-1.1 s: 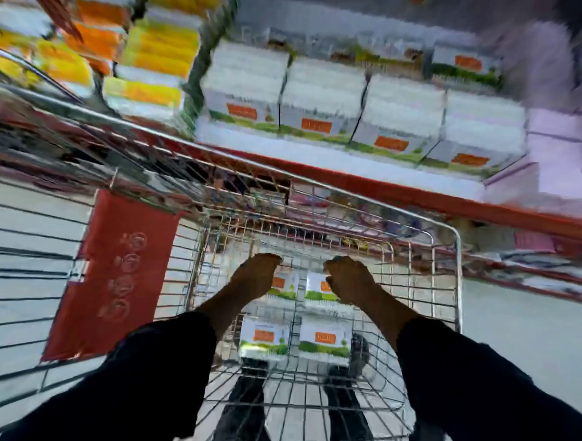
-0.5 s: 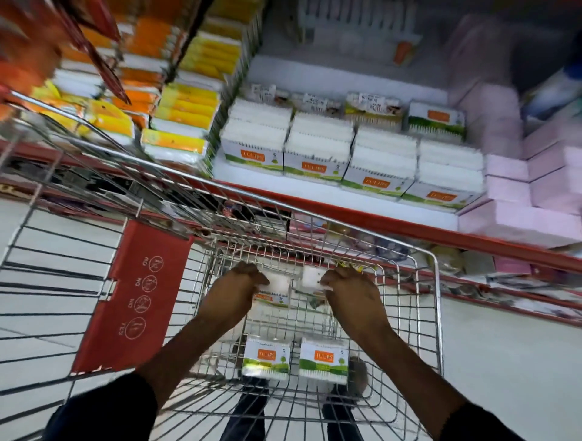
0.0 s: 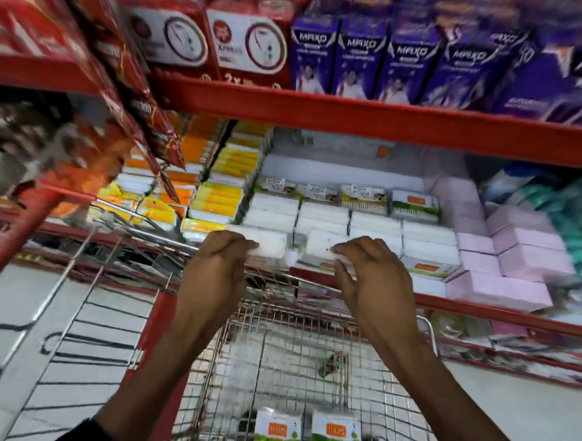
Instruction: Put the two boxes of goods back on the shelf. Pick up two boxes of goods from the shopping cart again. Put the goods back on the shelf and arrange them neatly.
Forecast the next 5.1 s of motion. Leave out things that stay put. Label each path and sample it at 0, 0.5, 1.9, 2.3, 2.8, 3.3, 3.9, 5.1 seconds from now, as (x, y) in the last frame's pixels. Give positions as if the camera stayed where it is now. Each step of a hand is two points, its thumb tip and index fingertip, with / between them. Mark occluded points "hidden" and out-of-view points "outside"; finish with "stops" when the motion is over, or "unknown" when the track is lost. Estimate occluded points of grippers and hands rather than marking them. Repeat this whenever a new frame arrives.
white Tulips cotton swab box: (325, 249) (306, 251) (315, 254) (315, 254) (315, 254) (315, 254) (315, 254) (327, 256)
white Tulips cotton swab box: (278, 426) (278, 426) (282, 438) (304, 366) (403, 274) (400, 265) (392, 266) (366, 261)
white Tulips cotton swab box: (336, 427) (336, 427) (334, 436) (350, 356) (461, 281) (438, 274) (425, 274) (434, 278)
left hand: (238, 259)/(253, 246) (249, 250)/(264, 238) (265, 422)/(279, 420) (275, 383)/(295, 366) (362, 280)/(379, 268) (365, 270)/(384, 258) (367, 273)/(383, 263) (313, 258)/(325, 249)
right hand: (340, 264)/(336, 252) (320, 261)/(312, 250) (338, 416)/(336, 406) (362, 377)/(355, 364) (467, 297)/(463, 282) (455, 286)/(444, 273) (438, 283)/(427, 269) (374, 269)/(361, 258)

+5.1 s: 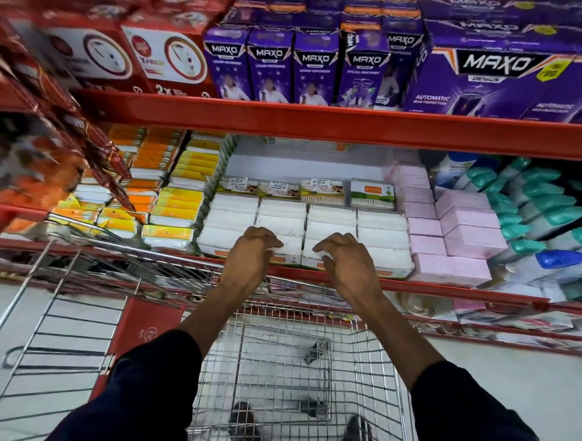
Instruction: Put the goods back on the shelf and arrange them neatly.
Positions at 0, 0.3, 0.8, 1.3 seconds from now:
white Tulips cotton swab box: (283, 250) (276, 250) (268, 248) (265, 248)
white Tulips cotton swab box: (318, 252) (316, 251) (334, 257) (334, 257)
left hand: (269, 253)/(281, 243) (246, 249)/(254, 234) (227, 252)/(237, 241) (245, 264)/(248, 240)
right hand: (327, 258)/(315, 249) (316, 258)/(306, 242) (297, 259)/(279, 245) (274, 273)/(276, 241)

